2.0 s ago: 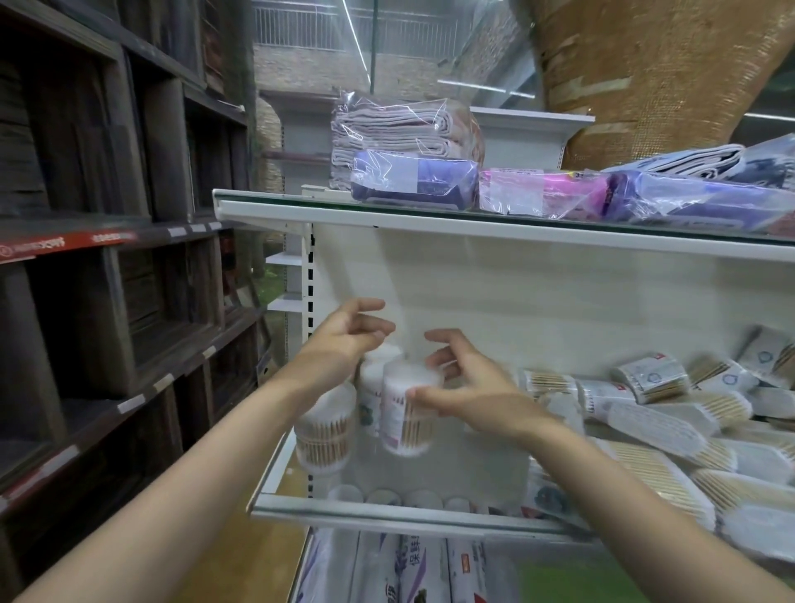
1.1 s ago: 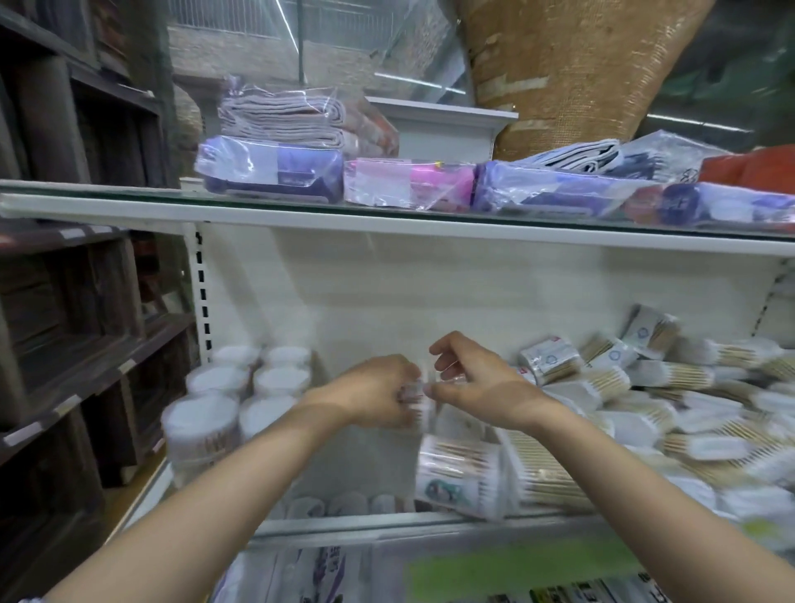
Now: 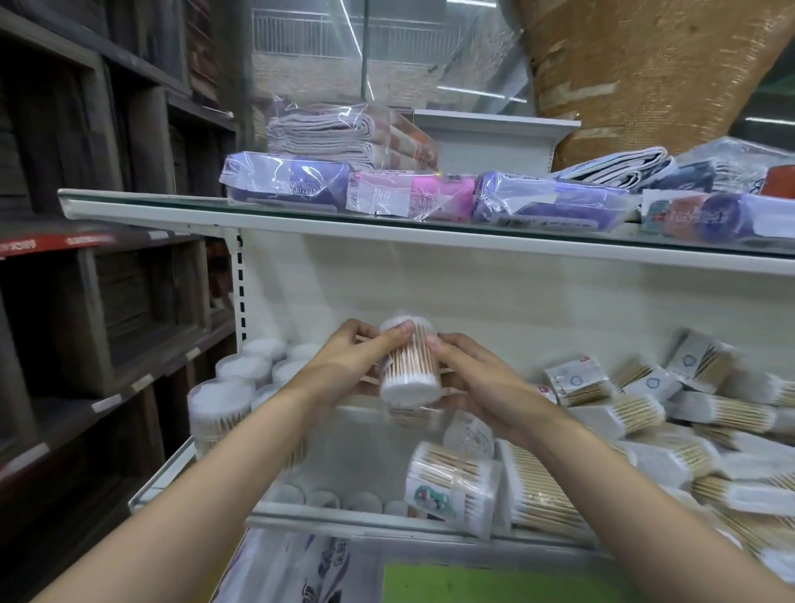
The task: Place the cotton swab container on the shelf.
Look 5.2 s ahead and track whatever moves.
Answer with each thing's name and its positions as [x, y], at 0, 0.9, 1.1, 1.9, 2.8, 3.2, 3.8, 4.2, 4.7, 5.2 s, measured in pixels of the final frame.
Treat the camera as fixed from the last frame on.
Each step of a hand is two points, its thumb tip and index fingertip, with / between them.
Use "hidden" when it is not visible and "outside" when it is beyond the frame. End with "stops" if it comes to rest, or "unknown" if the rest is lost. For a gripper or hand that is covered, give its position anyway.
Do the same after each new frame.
cotton swab tub with green cartoon label: [409, 362] [358, 352] [349, 353] [316, 342] [358, 355] [354, 370] [346, 362] stops
cotton swab tub with green cartoon label: [412, 414] [412, 414] [412, 414] [412, 414] [412, 414] [412, 394] [413, 366] [438, 361] [436, 362] [424, 362]
left hand: [412, 322]/[392, 338] [375, 292]/[377, 321] [368, 295]/[372, 325] [360, 309]/[372, 320] [392, 313]/[357, 310] [389, 328]/[353, 331] [386, 311]/[364, 318] [422, 340]/[422, 351] [421, 350]/[418, 359] [404, 340]/[447, 359]
right hand: [422, 340]/[415, 343] [408, 337]/[376, 343] [400, 337]/[372, 346] [409, 340]/[389, 326] [441, 351]/[433, 346] [412, 404]/[415, 366] [412, 377]/[415, 340] [447, 339]/[453, 331] [466, 318]/[452, 333] [454, 338]/[441, 339]

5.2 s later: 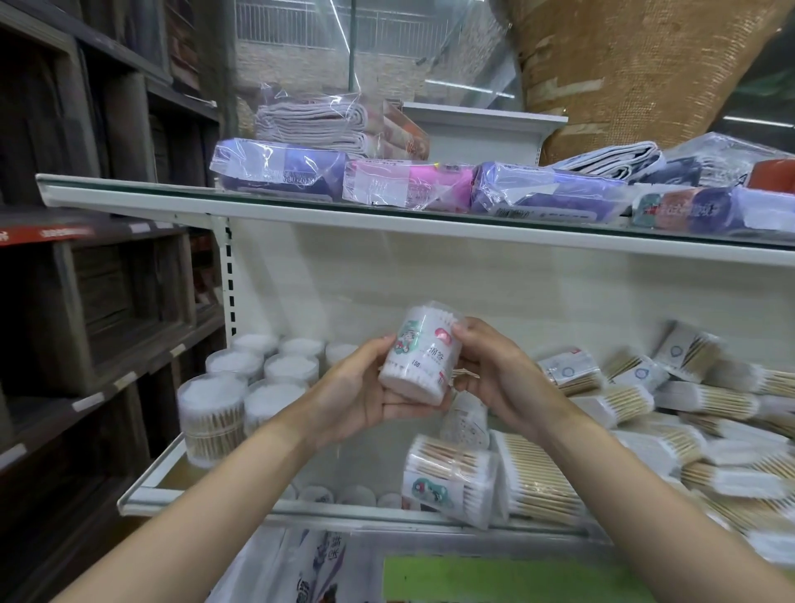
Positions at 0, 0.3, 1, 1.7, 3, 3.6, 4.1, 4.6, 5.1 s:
cotton swab tub with green cartoon label: [422, 354] [430, 359] [422, 347] [418, 356] [349, 399] [346, 375] stops
cotton swab tub with green cartoon label: [450, 480] [450, 480] [450, 480] [450, 480] [450, 480] [450, 479] [437, 386] [437, 381] [449, 385]
left hand: [401, 332]/[443, 352] [400, 335]/[399, 339] [400, 319]/[430, 333] [419, 359]/[402, 319] [365, 344]/[370, 347] [476, 492]/[481, 446] [433, 378]/[422, 372] [415, 368]/[424, 370] [423, 375]/[426, 378]
right hand: [452, 330]/[438, 332] [442, 336]/[439, 321] [476, 325]/[459, 324] [455, 359]/[454, 329] [360, 388]/[380, 347] [454, 387]/[453, 354] [469, 355]/[457, 365] stops

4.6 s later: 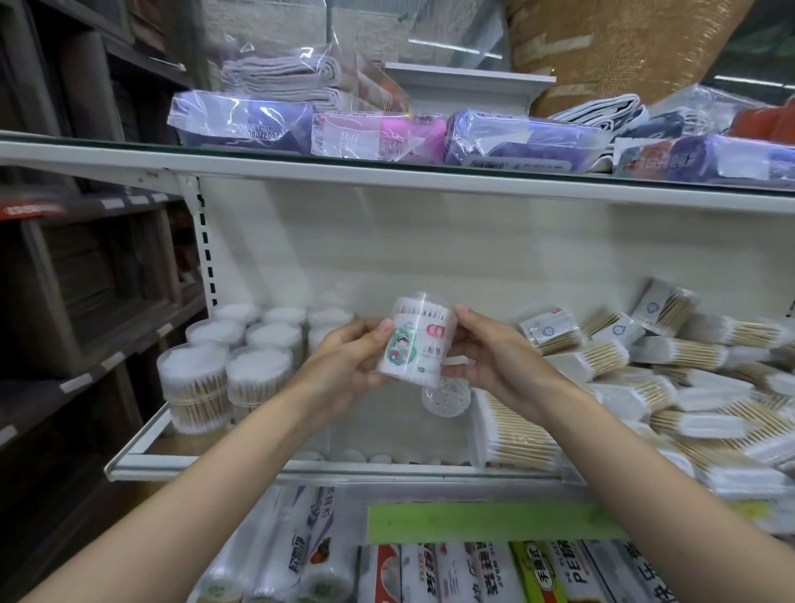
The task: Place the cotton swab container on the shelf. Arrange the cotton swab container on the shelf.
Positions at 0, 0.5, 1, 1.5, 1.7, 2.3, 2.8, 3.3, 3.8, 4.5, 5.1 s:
cotton swab tub with green cartoon label: [417, 341] [430, 345] [406, 343] [402, 333] [391, 327] [338, 359] [316, 394] [322, 390] stops
small swab tub with white label: [446, 394] [446, 394] [446, 394] [446, 394] [446, 394] [446, 394] [446, 394] [448, 384] [456, 345] [495, 333] [508, 339]
left hand: [395, 328]/[404, 331] [404, 336]/[407, 339] [410, 324]/[416, 341] [381, 313]/[402, 321] [397, 319]/[376, 294] [327, 332]/[336, 287] [331, 308]/[345, 296] [455, 350]/[445, 343] [465, 367]/[435, 316] [460, 308]/[453, 302] [478, 368]/[469, 348]
right hand: [447, 311]/[429, 328] [446, 315]/[433, 325] [448, 312]/[429, 320] [454, 309]/[434, 307] [442, 309]/[424, 295] [340, 348]/[350, 336] [326, 377]/[351, 345] [484, 339]/[473, 322] [502, 345]/[494, 326] [499, 337]/[484, 313] [526, 289]/[520, 289]

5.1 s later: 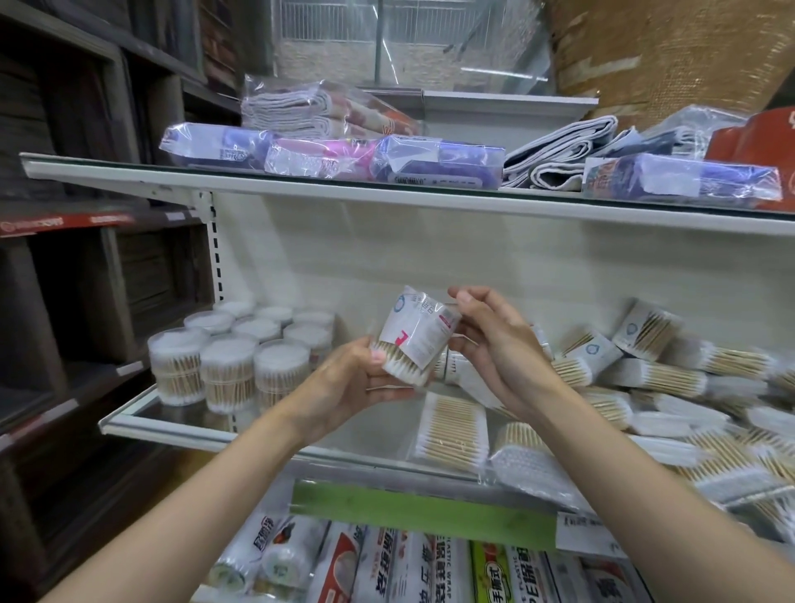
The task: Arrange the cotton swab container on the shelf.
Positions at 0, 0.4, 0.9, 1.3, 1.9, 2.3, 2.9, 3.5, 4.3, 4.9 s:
small swab tub with white label: [415, 336] [392, 323] [333, 313] [313, 306] [312, 304] [343, 311] [354, 339] [350, 347] [343, 323] [343, 323]
small swab tub with white label: [437, 366] [437, 366] [437, 366] [437, 366] [437, 366] [437, 366] [437, 366] [419, 355] [393, 328] [389, 333]
left hand: [388, 360]/[412, 350] [370, 344]/[381, 336] [370, 279]/[344, 291] [345, 282]/[336, 277] [336, 282]/[347, 276] [368, 284]/[368, 276] [384, 306]/[360, 300] [389, 306]/[359, 303] [380, 306]/[387, 311] [363, 317]/[390, 326]
right hand: [455, 295]/[449, 294] [445, 286]/[432, 287] [372, 312]/[360, 325] [355, 304]/[337, 302] [383, 288]/[371, 299] [408, 296]/[394, 299] [433, 317]/[437, 321] [426, 355]/[427, 331] [401, 288]/[400, 293] [406, 305]/[392, 290]

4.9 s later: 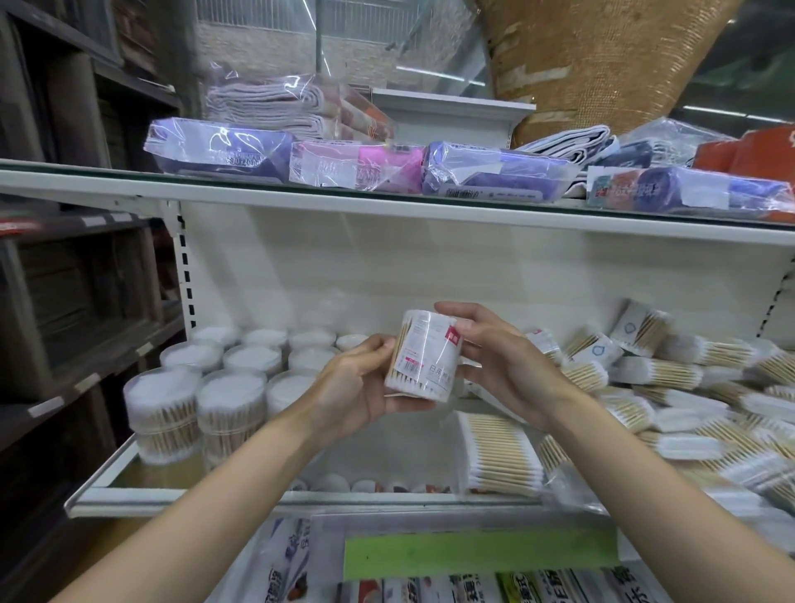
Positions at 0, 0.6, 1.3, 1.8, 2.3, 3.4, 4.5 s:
small swab tub with white label: [425, 356] [435, 369] [401, 355] [387, 356] [365, 386] [351, 374] [351, 374]
small swab tub with white label: [479, 379] [479, 379] [479, 379] [479, 379] [479, 379] [479, 379] [498, 348]
left hand: [396, 341]/[417, 346] [455, 352]/[428, 346] [386, 318]/[422, 335] [412, 322]/[365, 318] [308, 322]/[329, 337] [443, 340]/[448, 341] [496, 376]/[478, 321]
right hand: [456, 327]/[431, 310] [431, 334]/[441, 328] [452, 319]/[442, 324] [383, 349]/[401, 302] [362, 386]/[370, 344] [465, 351]/[464, 323] [508, 339]/[500, 320]

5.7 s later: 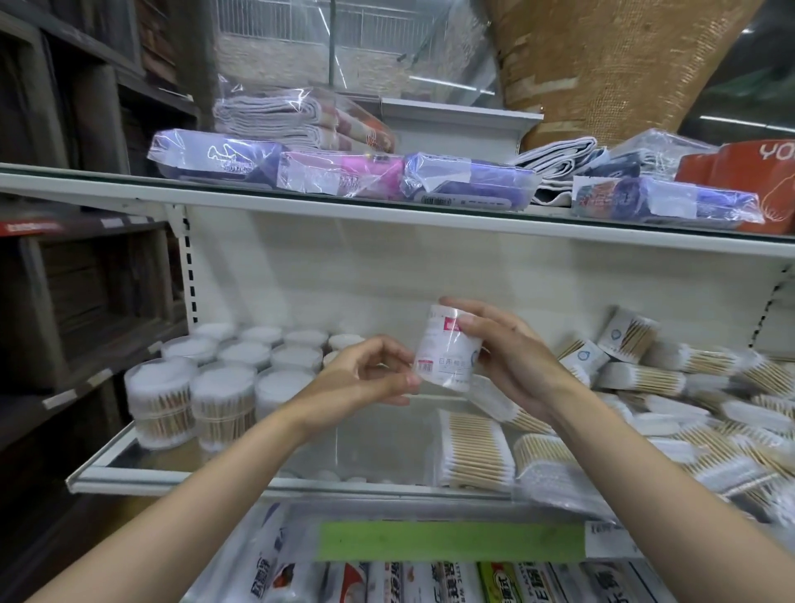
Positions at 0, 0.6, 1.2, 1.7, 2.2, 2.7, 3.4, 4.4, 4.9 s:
small swab tub with white label: [448, 347] [417, 367] [401, 354] [375, 362] [351, 373] [339, 413] [338, 396] stops
small swab tub with white label: [522, 354] [522, 354] [522, 354] [522, 354] [522, 354] [522, 354] hidden [512, 331] [486, 343]
left hand: [419, 381]/[414, 363] [450, 374]/[409, 341] [388, 336]/[403, 338] [400, 360]/[357, 330] [286, 286]/[302, 306] [328, 326]/[333, 326] [482, 341]/[479, 338] [518, 302]/[500, 318] [479, 320]/[478, 316]
right hand: [448, 325]/[436, 307] [405, 329]/[426, 337] [440, 314]/[429, 326] [376, 333]/[385, 316] [354, 353]/[356, 336] [300, 387]/[355, 372] [491, 353]/[494, 347] [537, 312]/[518, 319] [516, 322]/[487, 319]

